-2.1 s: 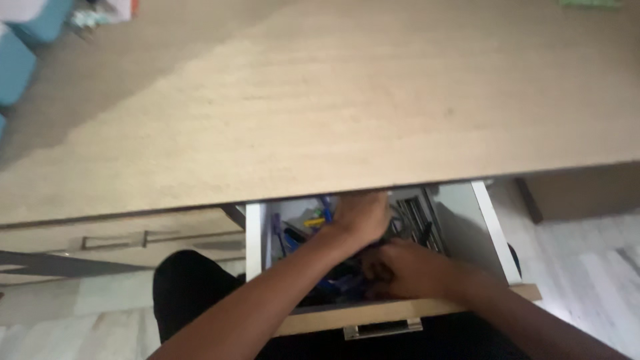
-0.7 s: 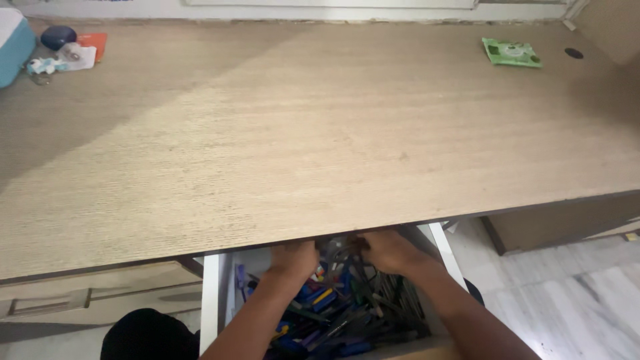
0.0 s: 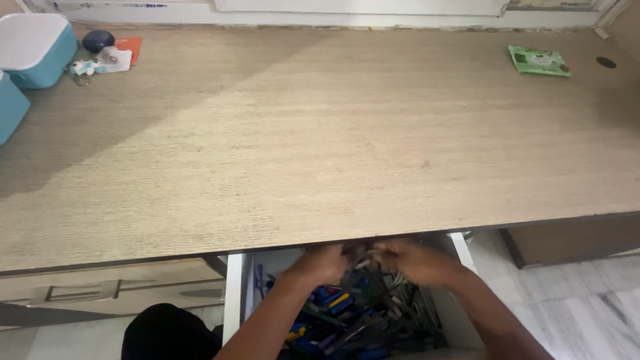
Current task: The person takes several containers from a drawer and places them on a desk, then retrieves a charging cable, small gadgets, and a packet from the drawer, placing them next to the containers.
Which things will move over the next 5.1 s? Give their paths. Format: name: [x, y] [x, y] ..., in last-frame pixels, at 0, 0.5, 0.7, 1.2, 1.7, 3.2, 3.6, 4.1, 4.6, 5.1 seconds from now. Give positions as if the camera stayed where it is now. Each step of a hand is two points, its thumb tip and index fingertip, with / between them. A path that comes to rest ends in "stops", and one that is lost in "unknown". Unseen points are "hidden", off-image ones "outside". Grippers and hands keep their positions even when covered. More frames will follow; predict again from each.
coiled grey charging cable: [362, 264] [383, 266] [383, 261] [380, 271] [352, 259] [97, 106] [64, 87] [55, 85] [59, 100] [59, 100]
left hand: [356, 252]/[355, 240] [384, 279]/[381, 273] [380, 272]/[373, 272] [360, 272]/[357, 267] [328, 237]/[342, 229] [39, 89]/[44, 87] [25, 86]/outside [24, 81]/[31, 79] [184, 50]/[192, 54] [317, 129]/[310, 143]
right hand: [376, 256]/[369, 258] [409, 272]/[395, 253] [413, 265]/[401, 249] [407, 259]/[397, 245] [388, 260]/[378, 241] [108, 112]/[111, 104] [53, 103]/[70, 102] [54, 70]/[74, 97] [190, 55]/[195, 81] [370, 294]/[367, 295]

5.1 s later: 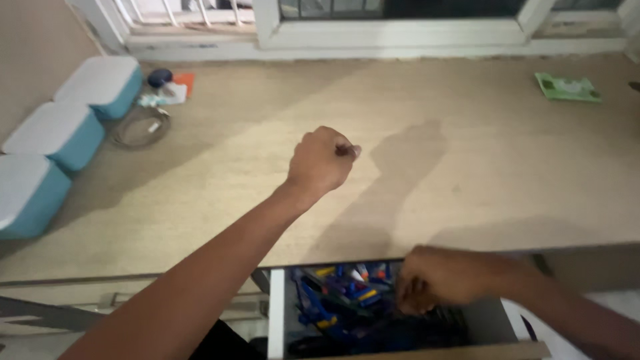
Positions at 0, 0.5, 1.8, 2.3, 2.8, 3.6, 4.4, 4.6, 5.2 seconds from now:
left hand: [357, 147]/[349, 159] [392, 293]/[379, 295] [351, 253]/[345, 242] [345, 229]/[335, 212] [343, 224]/[332, 204] [379, 299]/[365, 273] [377, 296]/[359, 274] [377, 337]/[374, 257] [367, 298]/[375, 252]
right hand: [405, 301]/[402, 302] [408, 268]/[408, 241] [393, 220]/[399, 201] [322, 235]/[324, 223] [344, 267]/[335, 267] [428, 284]/[414, 269] [390, 316]/[409, 294] [394, 321]/[406, 289] [414, 304]/[406, 267]

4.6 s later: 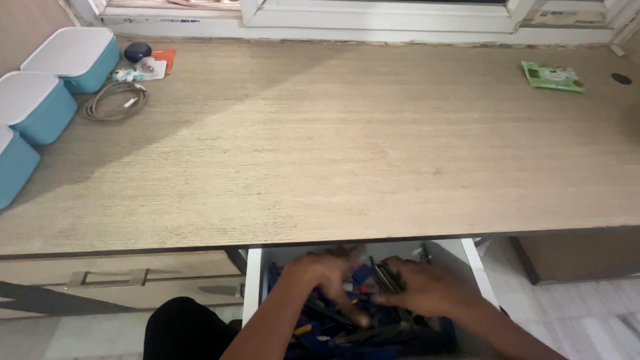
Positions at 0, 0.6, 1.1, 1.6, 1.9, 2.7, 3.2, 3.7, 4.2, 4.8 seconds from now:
small bunch of blue and green pens: hidden hidden hidden hidden hidden hidden hidden [399, 263] [421, 185] [356, 131]
left hand: [359, 325]/[359, 247] [351, 287]/[360, 242] [320, 276]/[350, 241] [319, 272]/[334, 259] [314, 285]/[333, 258] [313, 298]/[310, 287] [329, 299]/[326, 290] [389, 296]/[393, 281] [395, 222]/[399, 229] [336, 154]/[333, 159]
right hand: [376, 310]/[390, 278] [397, 293]/[390, 256] [386, 306]/[368, 295] [395, 284]/[383, 269] [399, 271]/[404, 265] [379, 315]/[365, 307] [392, 312]/[380, 302] [397, 284]/[402, 280] [405, 206]/[396, 204] [364, 129]/[367, 111]

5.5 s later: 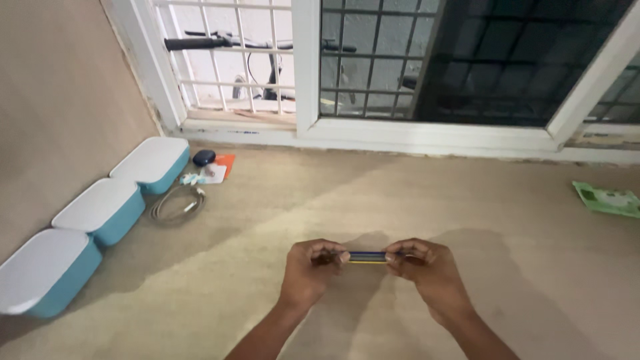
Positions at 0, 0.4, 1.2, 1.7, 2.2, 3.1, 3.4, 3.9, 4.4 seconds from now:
small bunch of blue and green pens: [367, 257] [354, 218] [340, 176] [340, 167] [340, 159] [341, 151] stops
left hand: [349, 255]/[346, 252] [335, 209]/[326, 202] [316, 169]/[319, 168] [322, 169]/[321, 162] [320, 168]/[324, 168] [319, 189]/[324, 187] [317, 213]/[324, 208] [332, 263]/[337, 252] [405, 349]/[403, 338]
right hand: [390, 258]/[388, 251] [370, 214]/[369, 209] [351, 173]/[351, 168] [355, 166]/[352, 163] [350, 164]/[346, 159] [349, 195]/[345, 185] [374, 232]/[363, 218] [418, 297]/[419, 298] outside

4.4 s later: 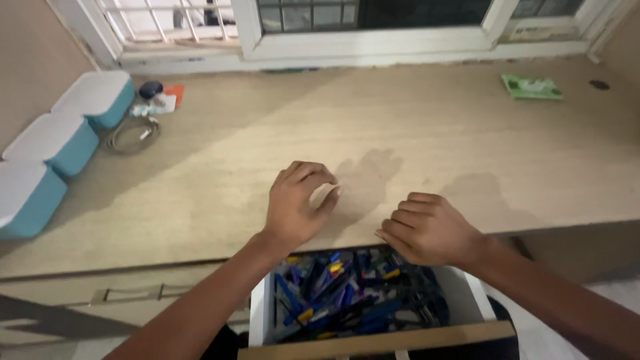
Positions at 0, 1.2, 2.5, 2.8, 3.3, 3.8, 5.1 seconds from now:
thin yellow paintbrush: hidden hidden hidden hidden hidden [348, 242] [269, 127]
thin dark blue paintbrush: hidden hidden hidden hidden hidden [378, 250] [320, 133]
left hand: [335, 192]/[332, 184] [348, 254]/[351, 231] [359, 256]/[360, 239] [382, 270]/[384, 266] [353, 288]/[355, 283] [350, 252]/[340, 253] [253, 108]/[257, 123]
right hand: [383, 234]/[394, 230] [387, 258]/[384, 239] [382, 270]/[385, 268] [387, 276]/[386, 270] [374, 287]/[379, 285] [375, 256]/[374, 248] [332, 125]/[332, 124]

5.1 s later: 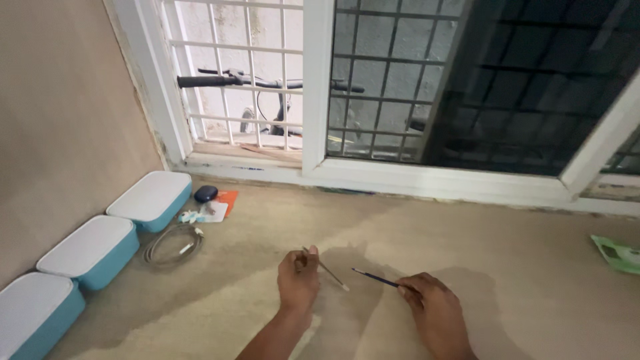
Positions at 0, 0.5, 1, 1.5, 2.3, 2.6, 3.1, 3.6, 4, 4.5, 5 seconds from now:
thin yellow paintbrush: [327, 270] [325, 220] [330, 202] [337, 200] [336, 195] stops
thin dark blue paintbrush: [380, 279] [361, 227] [363, 207] [365, 201] [368, 196] stops
left hand: [315, 248]/[315, 264] [319, 216]/[312, 214] [324, 199]/[315, 200] [329, 208]/[314, 185] [341, 212]/[332, 198] [348, 208]/[334, 193] [338, 217]/[323, 202] [343, 269]/[336, 253] [365, 352]/[357, 357] outside outside
right hand: [403, 288]/[402, 284] [376, 230]/[373, 226] [369, 203]/[368, 202] [372, 209]/[366, 199] [364, 251]/[358, 239] [365, 252]/[360, 240] [369, 256]/[362, 245] [371, 295]/[371, 285] outside outside outside

